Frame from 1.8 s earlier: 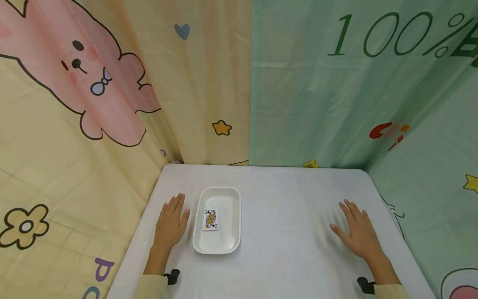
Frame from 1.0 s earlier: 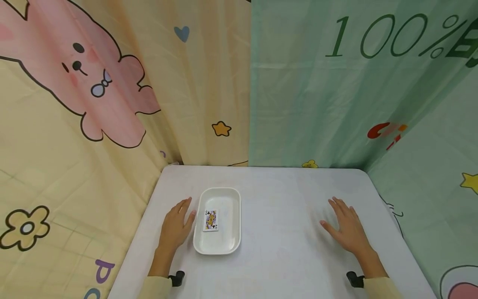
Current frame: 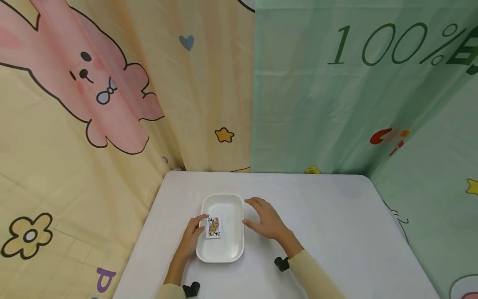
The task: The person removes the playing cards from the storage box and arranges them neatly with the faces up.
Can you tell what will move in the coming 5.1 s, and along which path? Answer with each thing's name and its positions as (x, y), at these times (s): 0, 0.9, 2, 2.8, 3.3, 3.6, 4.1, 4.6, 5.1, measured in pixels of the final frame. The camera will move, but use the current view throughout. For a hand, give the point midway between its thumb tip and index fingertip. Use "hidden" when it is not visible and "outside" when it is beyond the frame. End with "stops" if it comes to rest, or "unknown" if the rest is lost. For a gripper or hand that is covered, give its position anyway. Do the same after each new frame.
queen of clubs card: (214, 227) (214, 227) (213, 228) (215, 225) (223, 217) (234, 211) (252, 208) (259, 213) (259, 213)
right hand: (242, 211) (212, 228) (212, 231) (215, 228) (223, 218) (233, 214) (253, 211) (260, 214) (260, 215)

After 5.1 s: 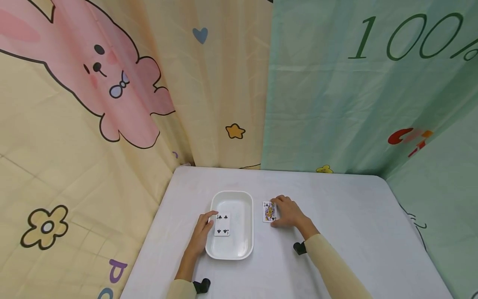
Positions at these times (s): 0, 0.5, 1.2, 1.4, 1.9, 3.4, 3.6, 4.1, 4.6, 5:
right hand: (270, 214) (270, 211) (265, 205) (257, 203) (233, 206) (220, 226) (220, 226) (220, 225) (221, 222) (226, 222)

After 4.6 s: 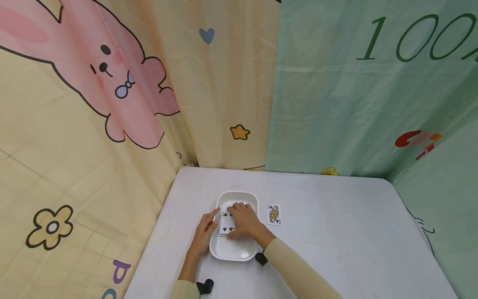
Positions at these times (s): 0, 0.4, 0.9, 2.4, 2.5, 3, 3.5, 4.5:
four of clubs card: (228, 222) (232, 222) (243, 213) (293, 213) stops
right hand: (225, 224) (230, 224) (242, 214) (292, 215) (291, 216) (290, 216) (290, 217) (290, 204)

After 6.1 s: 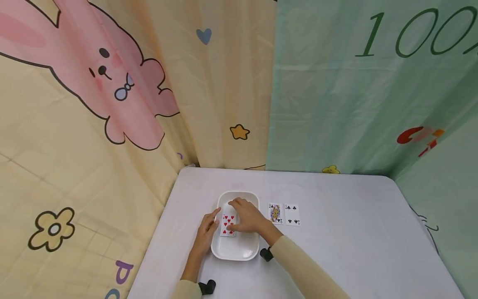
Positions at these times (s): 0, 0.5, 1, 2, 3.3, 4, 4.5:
seven of hearts card: (228, 225) (228, 225) (229, 224) (231, 220) (276, 203) (307, 207) (312, 215)
right hand: (226, 216) (223, 228) (228, 227) (231, 221) (276, 205) (307, 209) (312, 217)

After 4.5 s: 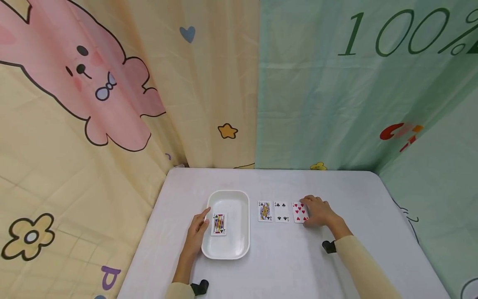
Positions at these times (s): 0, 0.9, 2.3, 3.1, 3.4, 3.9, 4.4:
right hand: (301, 213) (300, 213) (235, 204) (218, 223) (217, 226) stops

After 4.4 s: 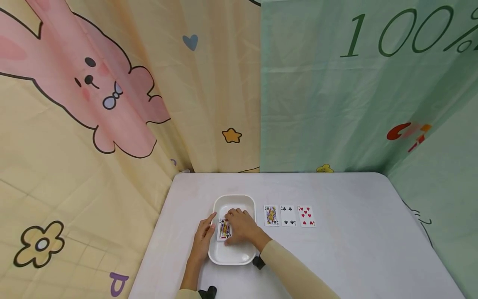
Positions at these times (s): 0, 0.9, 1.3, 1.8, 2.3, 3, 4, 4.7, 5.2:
jack of spades card: (226, 229) (236, 220) (249, 210) (279, 206) (301, 208) (325, 213) stops
right hand: (223, 232) (233, 223) (248, 213) (278, 207) (302, 210) (326, 216) (324, 216) (312, 204) (281, 204)

